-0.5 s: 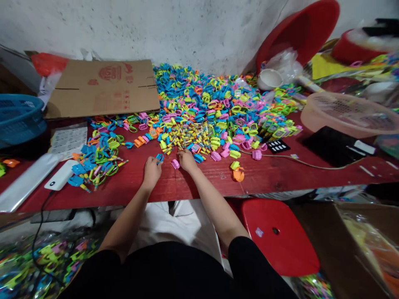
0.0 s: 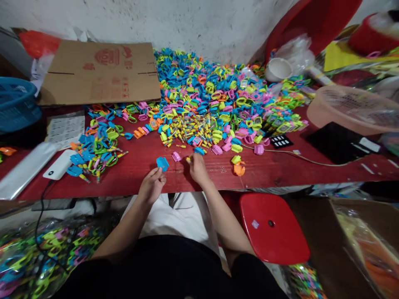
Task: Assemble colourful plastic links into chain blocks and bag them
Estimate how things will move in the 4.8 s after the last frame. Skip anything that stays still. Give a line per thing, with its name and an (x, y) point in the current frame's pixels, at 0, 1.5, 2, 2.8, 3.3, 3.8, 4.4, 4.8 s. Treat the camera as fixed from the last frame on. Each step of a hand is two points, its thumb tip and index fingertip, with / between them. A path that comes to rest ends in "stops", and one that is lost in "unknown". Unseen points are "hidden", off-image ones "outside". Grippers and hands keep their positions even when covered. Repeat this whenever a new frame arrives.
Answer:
blue plastic link: (163, 164) (168, 179) (162, 176) (66, 144) stops
pink plastic link: (176, 156) (176, 156) (176, 156) (176, 156) (172, 166) (173, 167) stops
small yellow peg: hidden hidden hidden (179, 148) (186, 160) hidden hidden hidden
left hand: (162, 169)/(158, 170) (173, 186)/(170, 185) (169, 182)/(167, 185) (140, 148)/(133, 147) (171, 166)/(175, 162) (171, 169)/(170, 170) stops
right hand: (186, 160)/(185, 160) (177, 182)/(173, 187) (175, 181)/(167, 183) (179, 145)/(178, 146) (182, 161)/(185, 158) (179, 174)/(177, 178) (180, 174)/(177, 179) (184, 173)/(179, 175)

